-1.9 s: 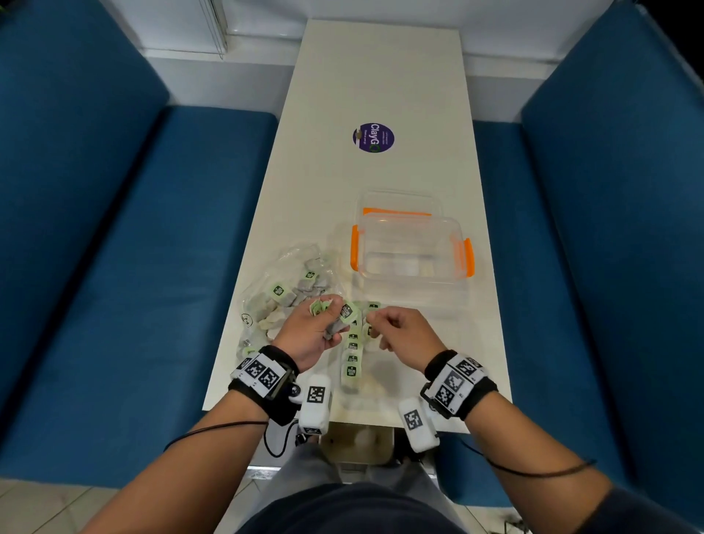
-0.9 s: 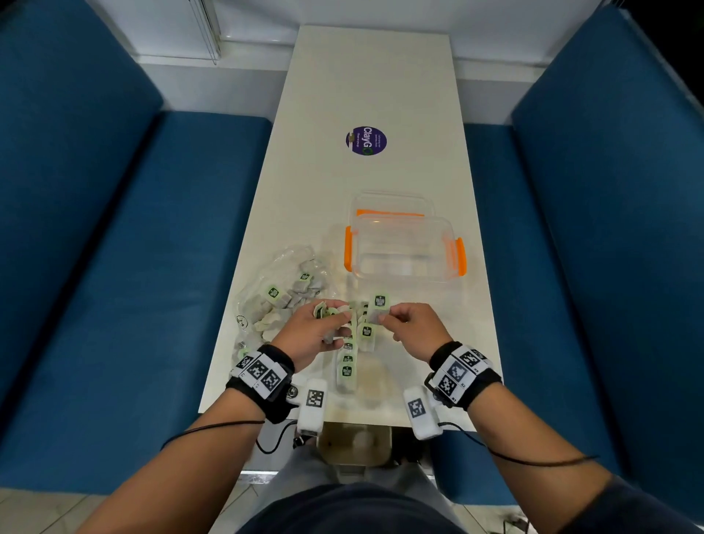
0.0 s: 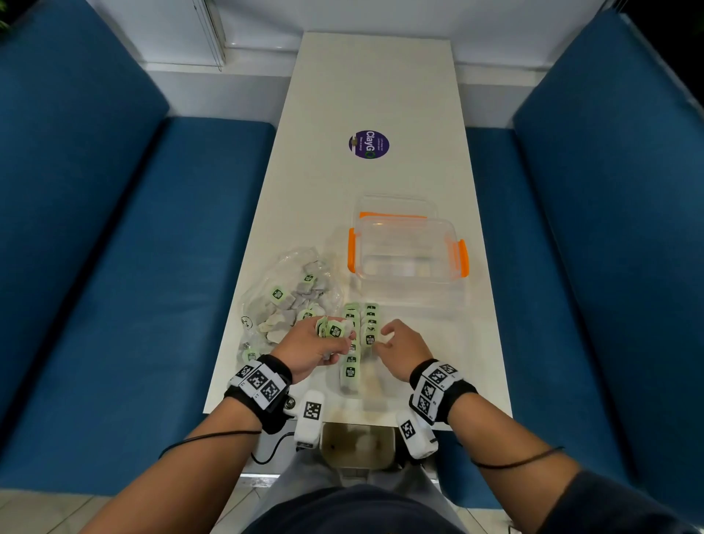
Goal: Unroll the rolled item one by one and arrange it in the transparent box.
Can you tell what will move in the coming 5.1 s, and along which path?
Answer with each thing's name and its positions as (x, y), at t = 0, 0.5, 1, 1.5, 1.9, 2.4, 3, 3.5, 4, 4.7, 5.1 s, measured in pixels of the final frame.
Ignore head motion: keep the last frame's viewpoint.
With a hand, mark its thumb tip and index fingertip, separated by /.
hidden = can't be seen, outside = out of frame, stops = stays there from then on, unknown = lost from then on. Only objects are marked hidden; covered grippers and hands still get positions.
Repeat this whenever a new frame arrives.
green-tagged tea bag: (337, 329) (350, 327) (360, 316) (371, 283) (389, 265) (390, 270) (395, 269) (394, 267) (385, 273) (382, 280) (386, 291)
left hand: (350, 345)/(351, 328) (362, 342)/(365, 336) (352, 306)/(355, 302) (360, 289)/(360, 290) (365, 284)/(364, 276) (369, 279)/(374, 278) (369, 280)/(374, 280) (370, 286)/(376, 285) (372, 287)/(373, 280) (375, 295)/(366, 300) (362, 298)/(364, 296)
right hand: (374, 341)/(382, 334) (361, 328)/(360, 325) (366, 336)/(376, 349) (378, 299)/(375, 299) (386, 281)/(386, 292) (384, 283)/(394, 296) (391, 280)/(385, 281) (390, 279)/(385, 283) (379, 286)/(381, 299) (380, 285)/(386, 295) (385, 297)/(396, 315)

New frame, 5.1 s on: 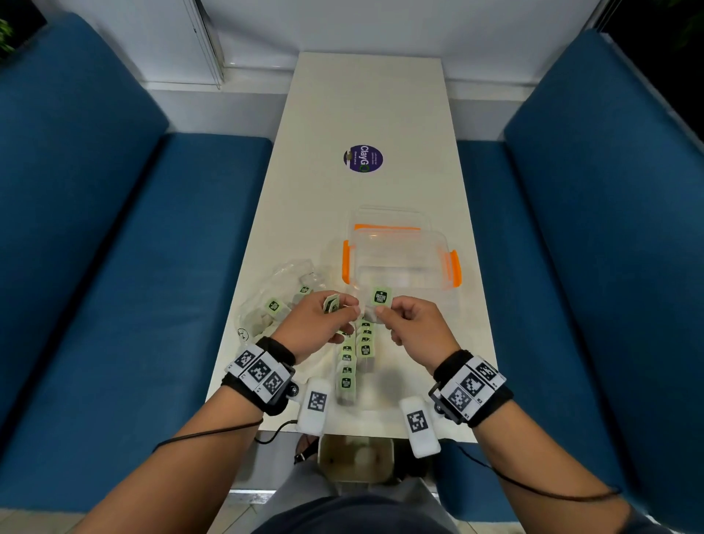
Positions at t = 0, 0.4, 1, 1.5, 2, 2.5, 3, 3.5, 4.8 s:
green-tagged tea bag: (378, 302) (370, 365) stops
green-tagged tea bag: hidden hidden (341, 327) (358, 327) (371, 323) (366, 377) stops
green-tagged tea bag: hidden hidden (321, 324) (331, 330) (330, 328) (335, 340) (338, 341) (349, 331) (364, 386)
left hand: (356, 309)/(358, 307) (336, 331)/(345, 318) (344, 322)/(345, 331) (356, 338)/(345, 341) (354, 332)/(354, 329) (335, 352)/(348, 336) (332, 347)/(347, 334) (350, 346)/(347, 350) (333, 394)/(336, 361)
right hand: (378, 308)/(389, 325) (366, 374)/(383, 382) (366, 330)/(370, 341) (363, 314)/(362, 321) (372, 329)/(375, 337) (367, 385)/(384, 386) (367, 353)/(375, 358) (355, 324)/(356, 332) (364, 391)/(366, 359)

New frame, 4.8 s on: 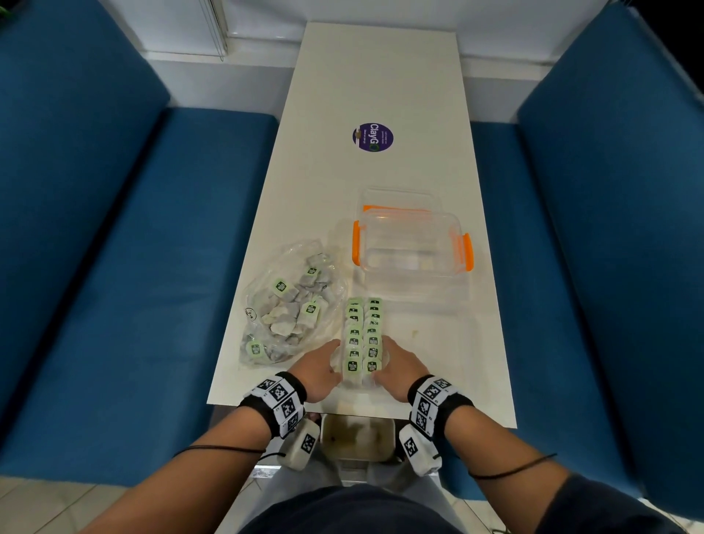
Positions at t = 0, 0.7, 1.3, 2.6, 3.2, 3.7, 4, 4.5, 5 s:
green-tagged tea bag: hidden hidden hidden (259, 263) (246, 281) (237, 295) (230, 281) (238, 286) (246, 292)
green-tagged tea bag: hidden hidden hidden hidden hidden (269, 298) (285, 278) (245, 259) (237, 277)
left hand: (340, 375)/(344, 342) (342, 372)/(337, 340) (262, 303)/(255, 300) (254, 261)/(247, 267) (260, 291)/(249, 288) (256, 291)/(253, 289) (241, 277)/(242, 274) (251, 284)/(260, 254) (242, 287)/(251, 278)
right hand: (372, 373)/(373, 342) (373, 347)/(392, 314) (316, 298)/(322, 287) (266, 269)/(265, 268) (265, 309)/(267, 303) (267, 306)/(273, 313) (282, 286)/(292, 288) (242, 259)/(245, 268) (277, 295)/(278, 307)

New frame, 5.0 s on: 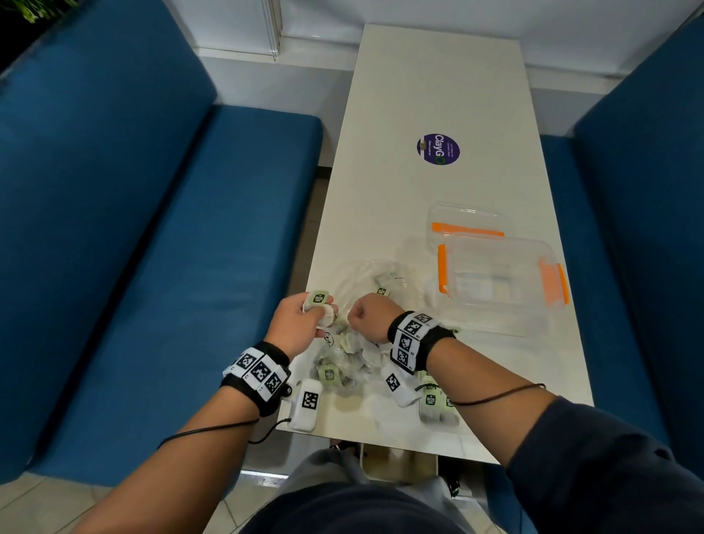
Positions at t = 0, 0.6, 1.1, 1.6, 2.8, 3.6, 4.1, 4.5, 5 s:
green-tagged tea bag: (318, 299) (321, 298) (379, 291) (452, 304) (493, 312) (495, 322) (499, 320) (501, 314) (506, 317)
green-tagged tea bag: hidden hidden (401, 287) (481, 311) (526, 317) (530, 320) (528, 317) (534, 305) (537, 303)
left hand: (323, 310)/(333, 301) (337, 312)/(339, 301) (403, 295)/(402, 293) (473, 315)/(471, 314) (509, 311)/(514, 312) (506, 323)/(513, 316) (509, 320)/(513, 315) (511, 313)/(518, 306) (515, 315)/(525, 309)
right hand: (354, 319)/(357, 333) (372, 317)/(367, 304) (401, 310)/(397, 301) (486, 330)/(490, 338) (530, 333)/(524, 336) (535, 313)/(528, 326) (539, 312)/(522, 315) (536, 315)/(530, 304) (545, 311)/(546, 294)

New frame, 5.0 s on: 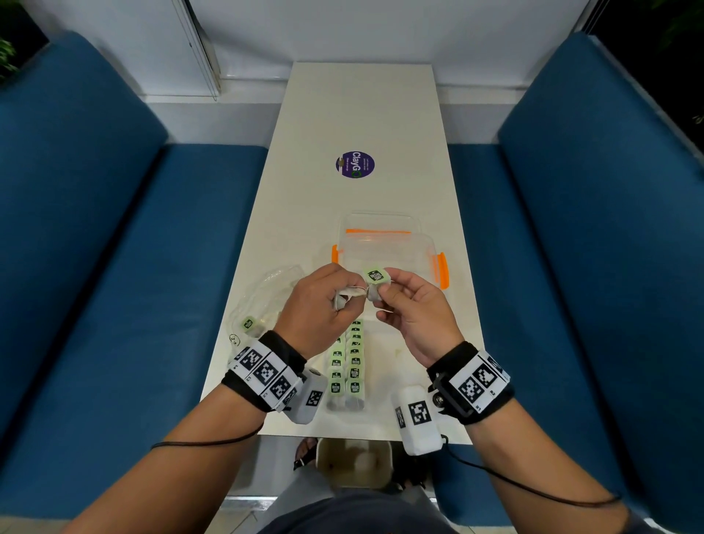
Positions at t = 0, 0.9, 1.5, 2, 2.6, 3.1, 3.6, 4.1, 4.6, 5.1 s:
green-tagged tea bag: (348, 295) (341, 277) (340, 281) (334, 283) (324, 265) (340, 290) (331, 284) (338, 286) (333, 285) (340, 286)
green-tagged tea bag: (375, 281) (366, 295) (371, 295) (368, 305) (366, 308) (364, 302) (358, 293) (362, 291) (358, 292) (365, 295)
left hand: (356, 292)/(362, 287) (357, 281)/(360, 280) (360, 292)/(361, 275) (351, 281)/(355, 279) (344, 264)/(344, 272) (359, 296)/(363, 292) (349, 287)/(350, 284) (360, 302)/(358, 286) (361, 297)/(355, 290) (367, 297)/(360, 288)
right hand: (382, 287)/(383, 272) (370, 303)/(368, 285) (375, 291)/(369, 298) (372, 302)/(365, 306) (371, 306)/(366, 314) (380, 285)/(367, 294) (382, 294)/(379, 306) (375, 295)/(372, 305) (375, 293)/(373, 305) (378, 285)/(374, 291)

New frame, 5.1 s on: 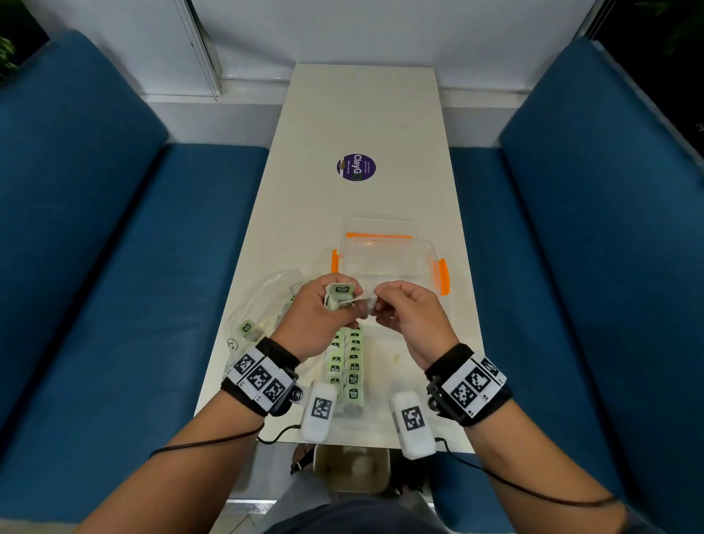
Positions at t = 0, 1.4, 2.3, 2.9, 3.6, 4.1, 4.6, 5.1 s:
green-tagged tea bag: hidden hidden hidden hidden hidden hidden (325, 347) (343, 351)
green-tagged tea bag: (340, 293) (328, 292) (327, 288) (338, 300) (342, 312) (333, 337) (344, 339) (364, 327)
green-tagged tea bag: (365, 303) (358, 303) (352, 290) (363, 303) (376, 312) (380, 335) (372, 335) hidden
left hand: (367, 304)/(360, 296) (353, 303)/(351, 298) (349, 292)/(349, 291) (361, 318)/(355, 297) (362, 326)/(356, 314) (331, 337)/(340, 341) (339, 353)/(343, 341) (342, 351)/(353, 331)
right hand: (378, 293)/(374, 298) (370, 303)/(367, 316) (360, 316)/(357, 324) (367, 294)/(365, 310) (369, 319)/(381, 340) (383, 342)/(388, 356) (377, 340)/(379, 351) (369, 321)/(369, 332)

